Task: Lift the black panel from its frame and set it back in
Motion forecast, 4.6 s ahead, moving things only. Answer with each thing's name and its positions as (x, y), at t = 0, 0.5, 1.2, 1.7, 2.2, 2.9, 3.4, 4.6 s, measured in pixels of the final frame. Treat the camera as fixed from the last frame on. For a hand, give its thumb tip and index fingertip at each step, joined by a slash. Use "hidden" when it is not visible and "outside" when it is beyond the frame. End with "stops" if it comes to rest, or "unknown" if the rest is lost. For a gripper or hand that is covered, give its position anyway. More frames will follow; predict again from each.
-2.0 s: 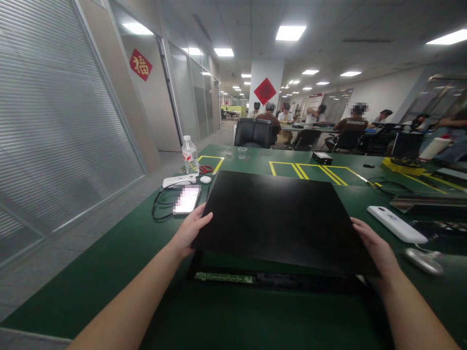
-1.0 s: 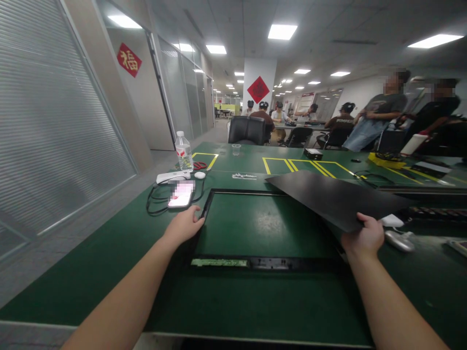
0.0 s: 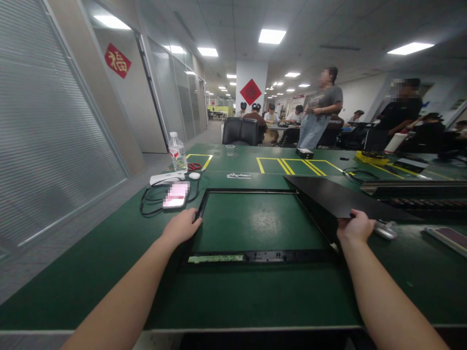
flat black panel: (339, 197) (334, 196) (323, 190) (275, 197) (252, 204) (244, 207) (245, 210) (252, 214)
left hand: (200, 218)/(198, 214) (200, 218)/(198, 213) (199, 215)/(197, 212) (197, 198)/(201, 199) (191, 201)/(197, 194) (191, 201)/(194, 191) (190, 204)/(189, 196) (205, 209)/(202, 202)
right hand: (350, 211)/(364, 211) (344, 213)/(359, 214) (342, 206)/(351, 204) (338, 208)/(334, 202) (319, 211)/(308, 200) (321, 209)/(321, 197) (323, 203)/(321, 196) (322, 204)/(319, 204)

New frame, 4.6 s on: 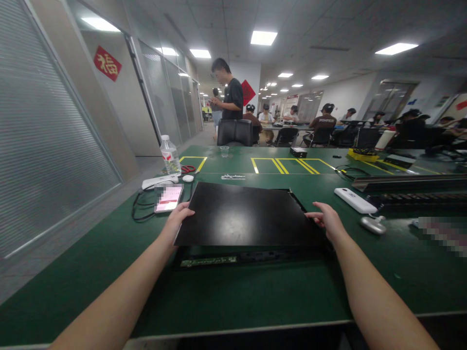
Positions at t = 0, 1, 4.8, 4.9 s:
flat black panel: (244, 215) (245, 214) (251, 222) (251, 222)
right hand: (314, 203)/(311, 202) (311, 204)/(309, 206) (308, 213)/(306, 216) (308, 213)/(306, 217)

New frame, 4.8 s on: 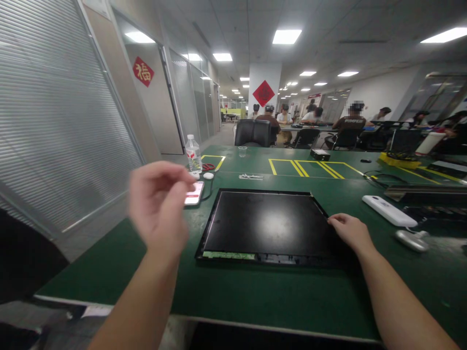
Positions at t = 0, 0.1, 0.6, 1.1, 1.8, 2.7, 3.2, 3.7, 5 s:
flat black panel: (269, 223) (269, 223) (269, 223) (269, 223) (268, 218) (268, 217) (269, 217) (266, 219) (264, 214)

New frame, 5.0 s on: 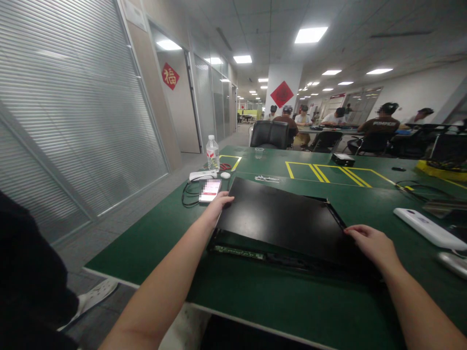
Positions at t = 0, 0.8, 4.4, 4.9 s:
flat black panel: (281, 217) (281, 212) hidden (344, 204)
black frame with green circuit strip: (282, 261) (282, 261) (292, 262) (291, 261)
left hand: (235, 199)/(233, 194) (233, 196)/(234, 188) (229, 214)/(228, 213) (227, 197)/(229, 196)

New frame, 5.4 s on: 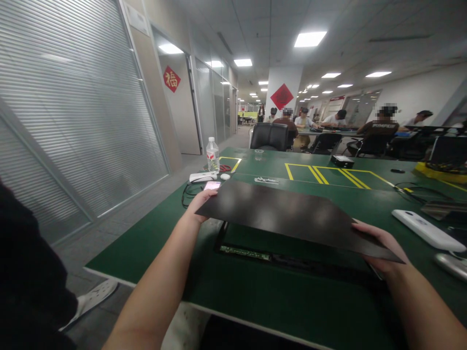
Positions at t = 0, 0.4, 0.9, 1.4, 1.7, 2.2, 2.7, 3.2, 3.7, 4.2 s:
flat black panel: (285, 214) (270, 214) (281, 223) (285, 223) (279, 217) (283, 221) stops
left hand: (219, 194)/(228, 189) (217, 196)/(225, 188) (232, 197)/(230, 195) (240, 203)/(236, 201) (235, 198)/(232, 197) (239, 204)/(234, 202) (237, 207)/(238, 202) (241, 209)/(240, 206) stops
right hand: (350, 228)/(345, 219) (346, 227)/(345, 218) (350, 229)/(351, 221) (354, 230)/(355, 225) (352, 228)/(352, 224) (361, 226)/(357, 225) (358, 226)/(352, 227) (354, 227)/(349, 229) (348, 231)/(345, 232) (353, 230)/(350, 230)

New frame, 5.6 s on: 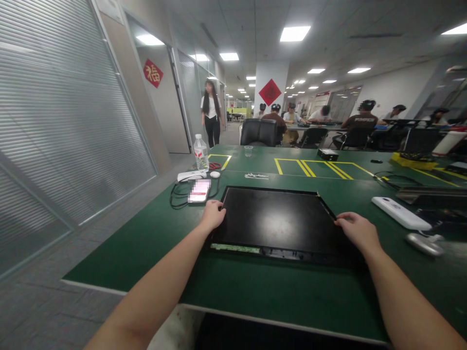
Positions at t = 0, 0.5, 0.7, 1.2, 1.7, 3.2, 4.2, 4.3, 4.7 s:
left hand: (224, 210)/(227, 207) (223, 210)/(225, 209) (222, 210)/(225, 207) (219, 213)/(214, 215) (218, 211)/(216, 217) (226, 197)/(222, 196) (230, 201)/(228, 199) stops

